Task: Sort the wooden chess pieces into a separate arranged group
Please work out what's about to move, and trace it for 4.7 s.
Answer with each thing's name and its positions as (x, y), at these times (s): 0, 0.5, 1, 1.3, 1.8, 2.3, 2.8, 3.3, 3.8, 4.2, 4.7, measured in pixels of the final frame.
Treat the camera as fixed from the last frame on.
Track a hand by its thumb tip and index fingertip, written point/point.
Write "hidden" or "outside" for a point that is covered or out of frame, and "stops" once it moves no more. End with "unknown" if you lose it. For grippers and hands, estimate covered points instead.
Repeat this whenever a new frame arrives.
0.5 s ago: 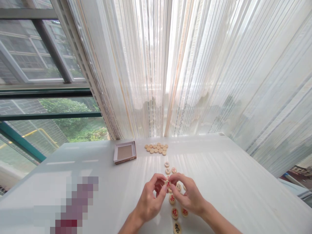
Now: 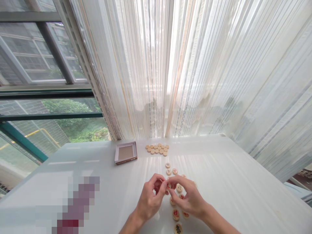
left hand: (168, 182)/(167, 184) (168, 182)/(169, 184) (171, 187)/(170, 182) (172, 189)/(171, 183) (167, 181)/(168, 182) (166, 180)/(168, 179) (170, 185)/(169, 178) (172, 192)/(173, 183) (167, 182)/(170, 179) (166, 179)/(166, 183) (169, 184)/(168, 179)
right hand: (172, 189)/(167, 185) (171, 191)/(167, 183) (173, 185)/(169, 181) (172, 183)/(171, 185) (172, 189)/(167, 184) (170, 187)/(166, 181) (172, 185)/(168, 179) (171, 183)/(172, 185) (172, 186)/(170, 181) (172, 188)/(169, 184) (173, 182)/(169, 180)

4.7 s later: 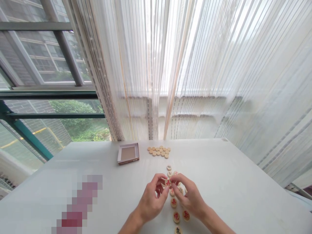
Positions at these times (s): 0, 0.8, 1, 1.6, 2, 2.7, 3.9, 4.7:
left hand: (170, 187)/(169, 181) (171, 188)/(170, 182) (168, 184)/(169, 183) (171, 187)/(170, 183) (171, 188)/(171, 183) (169, 183)/(170, 182) (171, 189)/(172, 183) (167, 181)/(168, 183)

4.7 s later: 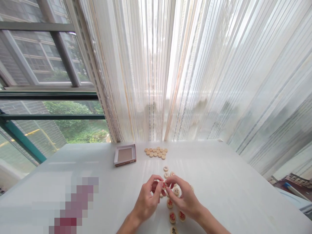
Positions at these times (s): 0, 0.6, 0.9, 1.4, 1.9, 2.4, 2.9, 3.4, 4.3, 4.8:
round wooden chess piece with red character: (164, 185) (165, 183) (165, 186) (166, 184) (166, 186) (158, 177) (157, 170) (161, 169) (160, 175) (161, 175)
left hand: (164, 181)/(165, 184) (166, 184)/(166, 182) (164, 181)/(165, 184) (168, 188)/(167, 183) (166, 183)/(166, 184) (160, 177)/(160, 176) (157, 169)/(156, 169) (164, 167)/(163, 168) (162, 170)/(162, 170) (161, 172)/(162, 173)
right hand: (168, 188)/(165, 186) (168, 188)/(167, 185) (168, 189)/(165, 186) (168, 186)/(167, 185) (168, 190)/(166, 185) (172, 182)/(169, 178) (187, 162)/(185, 162) (186, 162)/(185, 164) stops

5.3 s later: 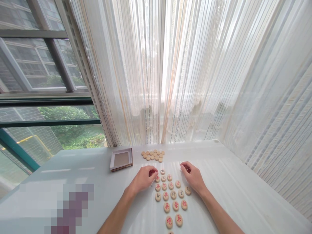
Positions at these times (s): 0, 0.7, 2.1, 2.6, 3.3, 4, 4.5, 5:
round wooden chess piece with red character: (160, 160) (159, 163) (162, 182) (161, 183) (161, 182) (160, 185) stops
left hand: (157, 172)/(158, 173) (156, 165)/(158, 167) (163, 182)/(165, 182) (164, 185)/(161, 185) (164, 185)/(163, 180) (163, 187)/(163, 182) (162, 185)/(162, 184) (164, 190)/(165, 184)
right hand: (182, 165)/(181, 167) (182, 164)/(180, 167) (166, 188)/(162, 185) (166, 189)/(162, 184) (167, 185)/(163, 182) (164, 185)/(162, 184) (164, 186)/(163, 187) (165, 185)/(164, 186)

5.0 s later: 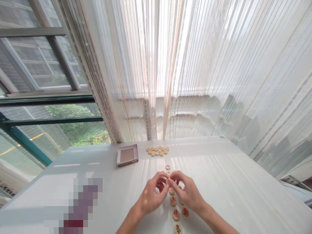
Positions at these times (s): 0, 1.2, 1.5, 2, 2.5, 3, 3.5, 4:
round wooden chess piece with red character: (168, 181) (167, 177) (168, 179) (169, 180) (167, 180) (168, 178) (163, 173) (168, 177)
left hand: (170, 185)/(171, 179) (168, 180)/(168, 175) (171, 183)/(170, 177) (170, 182)/(171, 177) (169, 179)/(167, 180) (169, 182)/(170, 176) (163, 176)/(163, 169) (168, 181)/(169, 174)
right hand: (171, 179)/(170, 181) (171, 180)/(168, 178) (171, 180)/(170, 180) (173, 180)/(171, 180) (170, 186)/(167, 183) (172, 182)/(169, 178) (175, 180)/(172, 174) (172, 183)/(169, 177)

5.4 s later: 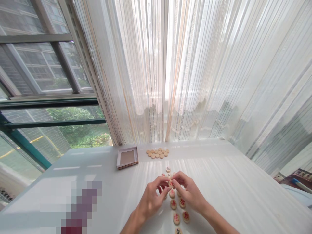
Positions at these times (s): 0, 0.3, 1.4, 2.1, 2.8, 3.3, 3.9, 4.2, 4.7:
left hand: (171, 187)/(172, 182) (170, 185)/(169, 179) (171, 186)/(170, 179) (171, 187)/(170, 180) (167, 182)/(169, 183) (171, 187)/(170, 181) (173, 190)/(173, 184) (170, 187)/(170, 182) (167, 181)/(168, 182)
right hand: (173, 181)/(172, 183) (172, 184)/(169, 179) (173, 184)/(169, 180) (172, 186)/(170, 182) (170, 188)/(167, 183) (172, 186)/(169, 181) (174, 184)/(172, 185) (172, 188)/(169, 184) (171, 187)/(167, 182)

